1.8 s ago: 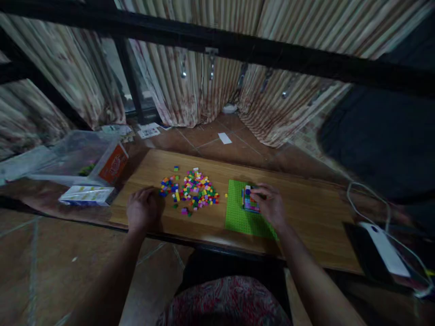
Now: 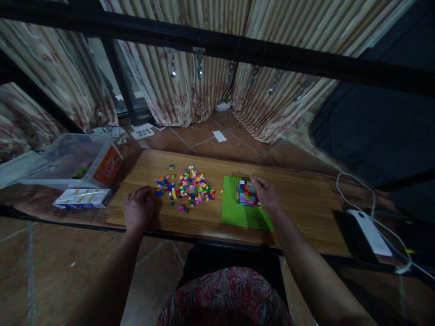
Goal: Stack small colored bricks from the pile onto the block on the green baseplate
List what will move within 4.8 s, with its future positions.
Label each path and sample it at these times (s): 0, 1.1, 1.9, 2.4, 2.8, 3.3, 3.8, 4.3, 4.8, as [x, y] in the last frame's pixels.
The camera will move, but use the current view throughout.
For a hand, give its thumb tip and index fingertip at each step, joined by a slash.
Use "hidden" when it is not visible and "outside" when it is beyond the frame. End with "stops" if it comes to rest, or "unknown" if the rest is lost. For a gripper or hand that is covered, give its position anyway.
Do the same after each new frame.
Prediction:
small purple brick: hidden hidden hidden hidden [210, 201] [198, 223] [198, 227] hidden hidden
left hand: [148, 196]/[153, 190] [148, 196]/[153, 190] [148, 197]/[153, 191] [148, 197]/[153, 191] [146, 195]/[151, 190] [198, 223]/[199, 227] [201, 227]/[202, 233] [187, 219]/[189, 225] [181, 211]/[181, 213]
right hand: [251, 179]/[249, 180] [249, 180]/[246, 183] [221, 197]/[217, 195] [213, 201]/[210, 199] [213, 204]/[210, 202] [202, 225]/[194, 223] [199, 229]/[199, 226] [202, 211]/[201, 210] [196, 191]/[193, 191]

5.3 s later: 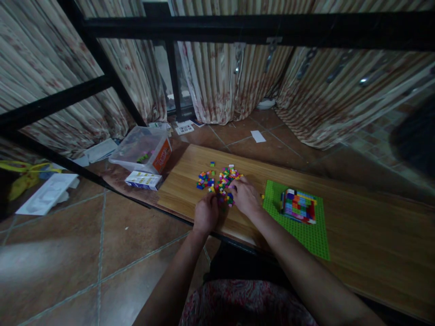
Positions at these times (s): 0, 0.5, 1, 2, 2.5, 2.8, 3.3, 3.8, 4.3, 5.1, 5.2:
small pink brick: hidden hidden hidden hidden hidden hidden [232, 185] [230, 197] hidden hidden hidden
left hand: [215, 198]/[219, 197] [236, 222]/[234, 228] [237, 220]/[235, 227] [222, 213]/[220, 206] [223, 209]/[219, 196] [222, 203]/[216, 187] [224, 196]/[224, 191] [233, 197]/[231, 201] [228, 190]/[226, 194] [232, 186]/[233, 189] [232, 185]/[233, 188]
right hand: [232, 187]/[230, 189] [235, 226]/[233, 223] [239, 224]/[238, 221] [233, 180]/[229, 179] [234, 188]/[230, 185] [227, 186]/[219, 181] [231, 190]/[227, 187] [230, 197]/[229, 198] [233, 187]/[228, 184] [231, 184]/[229, 185] [230, 184]/[228, 185]

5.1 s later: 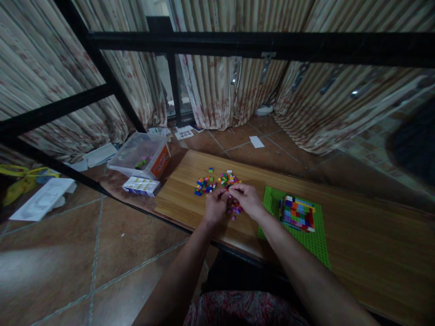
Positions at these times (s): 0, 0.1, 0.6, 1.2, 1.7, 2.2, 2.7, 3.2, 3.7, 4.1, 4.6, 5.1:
blue and green brick piece: [211, 169] [211, 169] [211, 169] [211, 169] [211, 169] [211, 169] [211, 169] [211, 169] [211, 169] [211, 169] [212, 169] [222, 207]
left hand: [230, 192]/[231, 196] [230, 192]/[231, 195] [228, 194]/[230, 196] [212, 194]/[215, 193] [204, 191]/[210, 179] [224, 202]/[224, 198] [240, 228]/[235, 236] [240, 229]/[237, 236] [221, 202]/[220, 206] [217, 201]/[221, 199] [196, 204]/[197, 199] [218, 210]/[219, 206]
right hand: [229, 191]/[227, 192] [228, 191]/[226, 192] [235, 193]/[230, 192] [226, 182]/[221, 179] [225, 185]/[225, 186] [228, 196]/[222, 200] [235, 225]/[232, 228] [240, 221]/[234, 228] [240, 197]/[237, 199] [232, 185]/[228, 184] [210, 172]/[210, 171] [225, 206]/[219, 207]

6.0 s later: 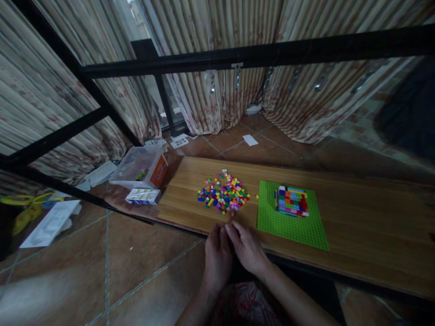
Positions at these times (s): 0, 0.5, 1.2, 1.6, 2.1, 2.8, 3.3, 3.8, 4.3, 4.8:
small red brick: hidden hidden hidden hidden [285, 227] [313, 199] [309, 200] [308, 200] [304, 201] hidden
right hand: [227, 226]/[226, 235] [234, 200]/[234, 209] [221, 188]/[222, 190] [228, 187]/[225, 188] [286, 231]/[282, 227] [315, 201]/[311, 199] [311, 202]/[304, 200] [310, 200]/[308, 201] stops

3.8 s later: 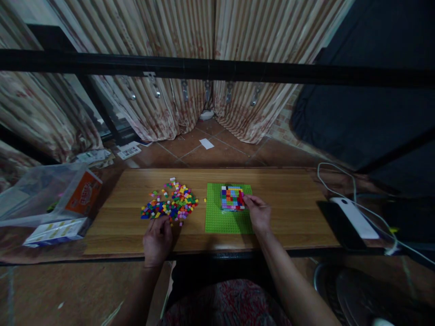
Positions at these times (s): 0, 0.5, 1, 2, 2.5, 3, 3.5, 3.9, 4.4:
left hand: [168, 222]/[169, 220] [169, 222]/[170, 220] [168, 222]/[170, 221] [146, 223]/[145, 218] [153, 216]/[153, 199] [147, 215]/[148, 203] [149, 212]/[150, 202] stops
right hand: [245, 197]/[245, 197] [243, 197]/[245, 198] [244, 196]/[244, 197] [255, 191]/[258, 198] unknown

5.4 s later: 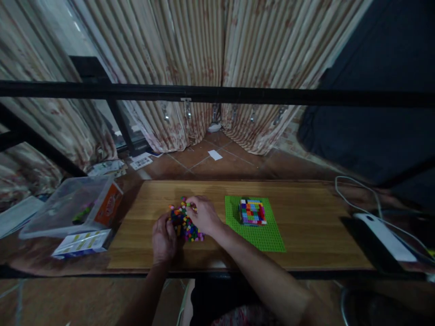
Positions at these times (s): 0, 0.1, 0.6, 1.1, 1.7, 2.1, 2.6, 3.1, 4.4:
small toy brick: [188, 205] [204, 223] [271, 218] [266, 215] [267, 214] [267, 216] [265, 216] hidden hidden
right hand: [187, 209]/[184, 207] [207, 229]/[202, 225] [272, 221]/[270, 217] [265, 217]/[264, 213] [267, 214]/[265, 214] [266, 214]/[265, 216] [267, 214]/[266, 219] [230, 251]/[228, 256] [208, 237]/[204, 240]

